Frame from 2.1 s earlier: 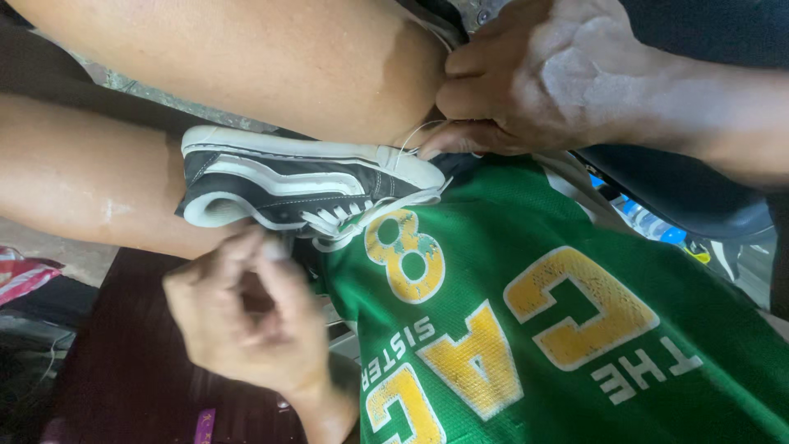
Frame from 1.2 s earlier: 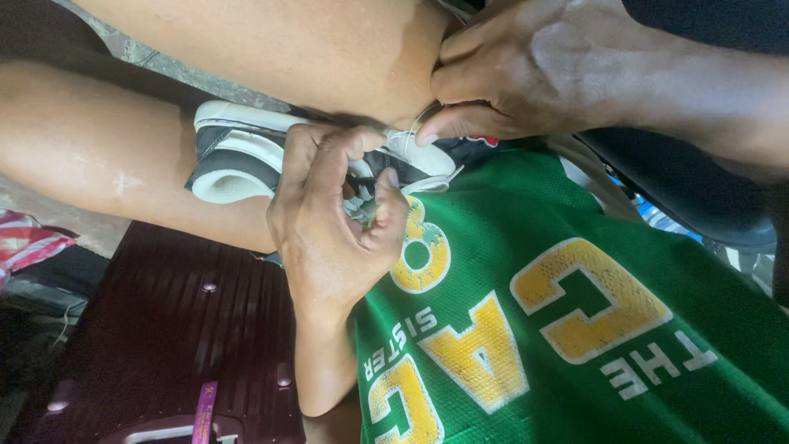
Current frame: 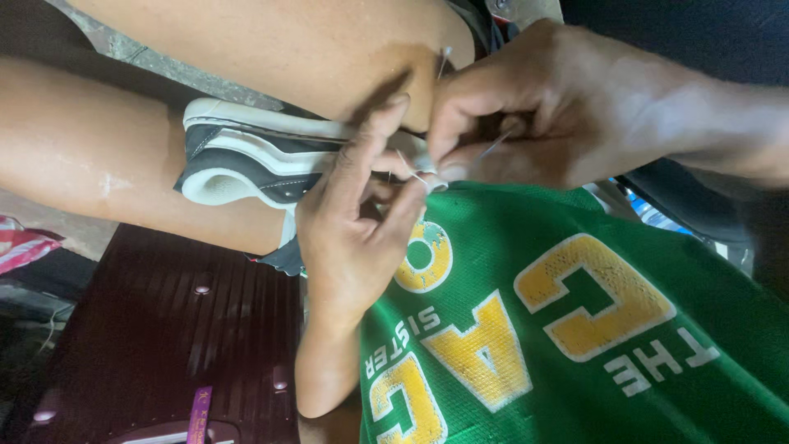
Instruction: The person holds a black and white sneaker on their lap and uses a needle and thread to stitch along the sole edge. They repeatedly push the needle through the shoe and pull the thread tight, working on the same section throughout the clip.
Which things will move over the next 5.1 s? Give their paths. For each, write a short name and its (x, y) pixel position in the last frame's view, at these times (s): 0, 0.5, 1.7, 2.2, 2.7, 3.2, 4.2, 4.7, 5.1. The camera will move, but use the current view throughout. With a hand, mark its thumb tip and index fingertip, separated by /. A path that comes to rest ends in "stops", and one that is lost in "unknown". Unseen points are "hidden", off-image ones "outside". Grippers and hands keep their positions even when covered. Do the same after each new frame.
black and white sneaker: (296, 158) (293, 157) (300, 157) (299, 175) (300, 169) (310, 176) (313, 178) (313, 178) (301, 177)
wooden-handled stitching needle (awl): (508, 128) hidden (438, 156) (442, 141) (452, 137) (455, 145) (457, 165) (454, 116) (419, 156)
white thread: (413, 170) (382, 67) (373, 65) (368, 66) (387, 65) (386, 64) (447, 64) (461, 22) (411, 83)
left hand: (423, 180)/(384, 99) (449, 176)/(337, 76) (303, 190)/(306, 169) (285, 223)/(259, 275) (145, 274)/(155, 285) (309, 204)/(298, 211) (318, 193)/(320, 187) (324, 204)/(330, 183) (344, 199)/(337, 181)
right hand: (458, 174)/(453, 161) (442, 137)/(418, 115) (419, 172)/(389, 120) (422, 170)/(397, 131) (425, 175)/(403, 131) (430, 173)/(406, 129) (476, 194)/(416, 116) (446, 151)/(452, 121) (392, 199)/(420, 189)

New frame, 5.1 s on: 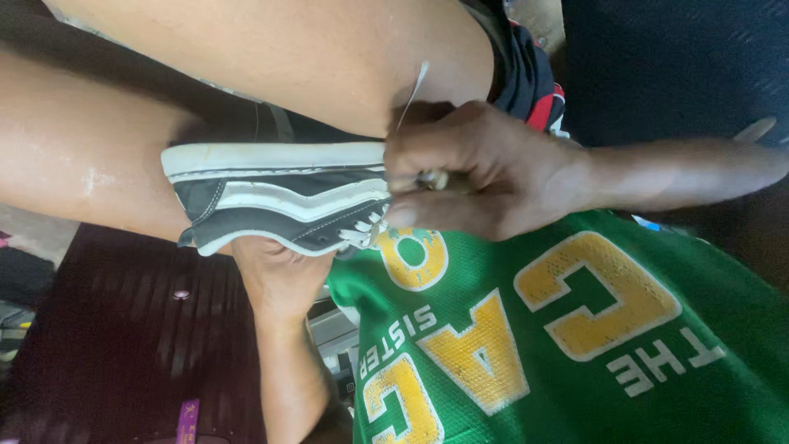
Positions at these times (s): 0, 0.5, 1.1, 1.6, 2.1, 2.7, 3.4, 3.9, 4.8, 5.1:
black and white sneaker: (302, 195) (298, 190) (305, 199) (305, 205) (298, 207) (292, 205) (293, 201) (284, 203) (287, 196) (324, 173)
wooden-handled stitching needle (awl): (434, 180) (438, 146) hidden hidden hidden hidden hidden (486, 107) (486, 107) hidden
white thread: (413, 96) (405, 86) (413, 139) (413, 139) (413, 139) (413, 139) (413, 139) (413, 139) (425, 93) (339, 149)
left hand: (342, 213)/(336, 196) (332, 242)/(317, 199) (337, 218)/(347, 202) (341, 226)/(347, 207) (342, 223)/(351, 203) (342, 215)/(350, 195) (343, 210)/(351, 195) (254, 271)/(270, 248) (287, 243)/(259, 234) (292, 247)/(280, 242)
right hand: (403, 221)/(429, 209) (401, 174)/(430, 172) (484, 187)/(436, 158) (486, 192)/(427, 171) (508, 200)/(435, 159) (482, 181)/(433, 127) (449, 160)/(408, 121) (395, 275)/(348, 258) (415, 339)/(373, 311) (439, 230)/(382, 232)

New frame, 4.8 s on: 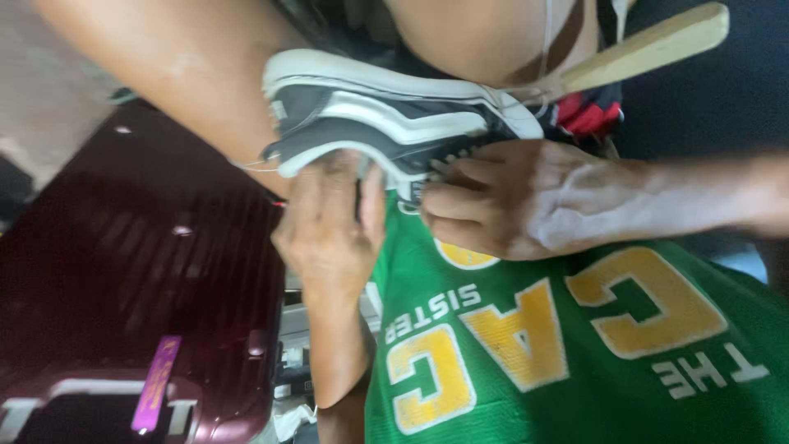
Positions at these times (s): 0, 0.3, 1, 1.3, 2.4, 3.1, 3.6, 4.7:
black and white sneaker: (394, 121) (415, 119) (369, 92) (397, 96) (387, 148) (378, 143) (371, 144) (405, 124)
wooden-handled stitching needle (awl): (623, 59) hidden hidden hidden hidden hidden (650, 66) hidden
white thread: (545, 55) (442, 95) (274, 160) (295, 151) (487, 77) (486, 84) (475, 68) (482, 133)
left hand: (376, 169)/(351, 155) (368, 182)/(363, 171) (373, 186)/(374, 181) (380, 158)/(395, 158) (404, 155)/(396, 140) (398, 157)/(391, 139) (392, 162)/(388, 145) (507, 151)/(496, 133)
right hand: (482, 285)/(444, 252) (498, 206)/(443, 196) (442, 174)/(420, 162) (458, 185)/(440, 174) (558, 149)/(523, 119) (523, 142)/(501, 117) (488, 130)/(504, 109) (548, 129)/(588, 105)

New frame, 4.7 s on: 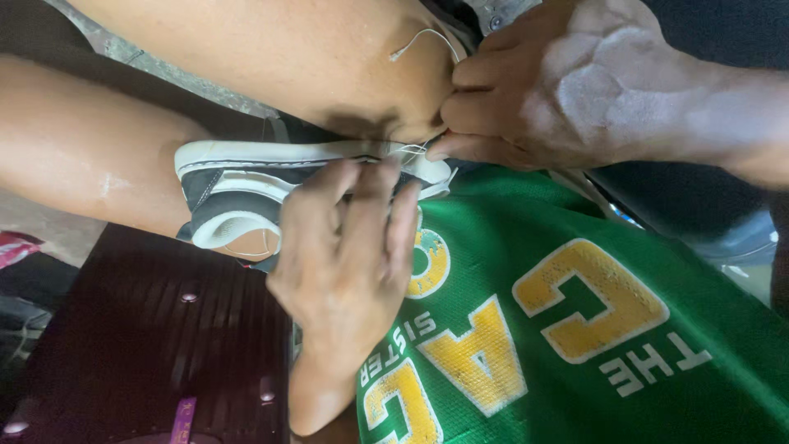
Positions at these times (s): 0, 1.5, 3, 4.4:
black and white sneaker: (290, 185) (290, 198) (306, 200) (310, 184)
wooden-handled stitching needle (awl): hidden (444, 161) (479, 140) (438, 161)
white thread: (413, 150) (410, 191) (405, 137) (450, 81)
left hand: (409, 187)/(387, 174) (437, 200)/(381, 99) (228, 294)/(210, 296) (329, 207)/(316, 196)
right hand: (462, 144)/(500, 108) (422, 194)/(422, 176) (477, 159)/(432, 111) (428, 198)/(387, 131)

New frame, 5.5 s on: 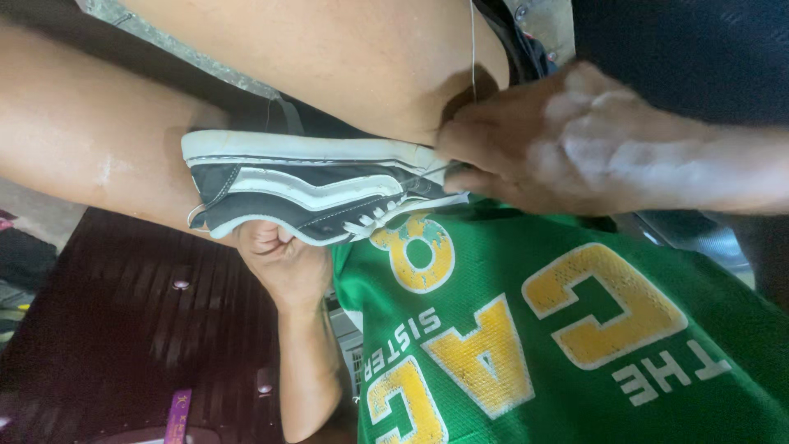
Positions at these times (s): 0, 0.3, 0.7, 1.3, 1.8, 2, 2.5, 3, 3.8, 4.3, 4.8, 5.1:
black and white sneaker: (320, 185) (320, 190) (321, 202) (311, 189) (321, 203) (318, 202) (317, 199) (310, 201) (299, 196) (298, 186) (288, 196) (298, 182)
wooden-handled stitching needle (awl): (446, 169) (477, 124) (439, 172) (428, 96) hidden hidden hidden hidden hidden (416, 131) (422, 142) (451, 123)
white thread: (473, 62) (465, 24) (427, 112) (450, 147) (450, 147) (450, 147) (450, 147) (450, 147) hidden hidden hidden (435, 155)
left hand: (313, 196)/(315, 220) (338, 216)/(334, 199) (355, 224)/(348, 200) (354, 227)/(333, 198) (351, 223)/(346, 207) (350, 216)/(350, 198) (349, 212)/(351, 194) (353, 210)/(359, 200) (353, 195)/(358, 178) (272, 258)/(271, 255) (216, 289)/(218, 255) (262, 243)/(255, 218)
right hand: (482, 189)/(477, 157) (458, 164)/(464, 142) (409, 206)/(440, 196) (464, 123)/(440, 104) (486, 186)/(439, 168) (490, 193)/(430, 173) (485, 200)/(427, 172) (504, 210)/(441, 166) (474, 175)/(473, 140) (473, 160)/(454, 141) (441, 185)/(392, 148) (344, 280)/(315, 254)

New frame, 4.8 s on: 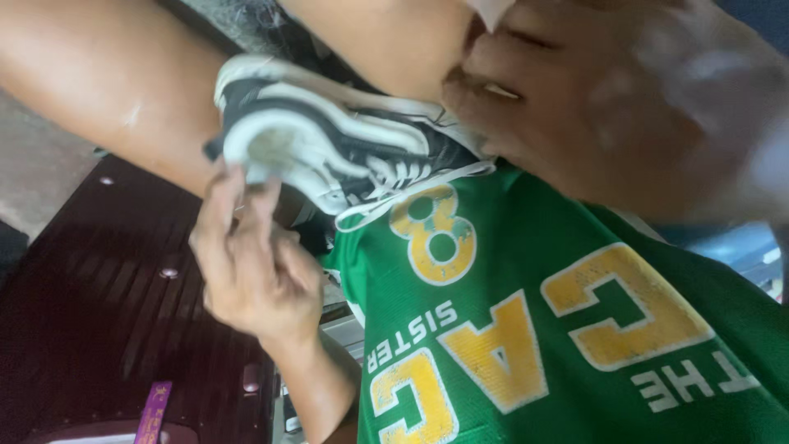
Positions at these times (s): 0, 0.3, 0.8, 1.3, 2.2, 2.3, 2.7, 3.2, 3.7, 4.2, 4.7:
black and white sneaker: (345, 136) (349, 131) (355, 126) (364, 135) (349, 152) (355, 136) (356, 146) (355, 146) (350, 143) (349, 142) (357, 145)
wooden-handled stitching needle (awl): (496, 84) (536, 58) (536, 58) (536, 58) (482, 88) outside hidden hidden hidden (673, 27) outside
white thread: hidden (487, 119) (494, 116) (499, 109) (452, 124) (448, 126) (447, 131) (442, 139) (444, 133) (261, 190) (465, 110)
left hand: (253, 229)/(261, 193) (302, 191)/(303, 161) (334, 173)/(316, 169) (338, 235)/(331, 229) (380, 162)/(375, 141) (378, 160)/(370, 139) (373, 161)/(363, 150) (378, 160)/(364, 151) (372, 166)/(364, 150) (372, 163)/(363, 146) (372, 165)/(375, 161)
right hand: (498, 140)/(453, 99) (381, 235)/(357, 205) (385, 213)/(412, 201) (421, 233)/(426, 220) (506, 71)/(525, 61) outside (515, 136)/(509, 109) (514, 139)/(507, 115) (507, 149)/(499, 124) (477, 133)/(487, 96) (530, 99)/(570, 66)

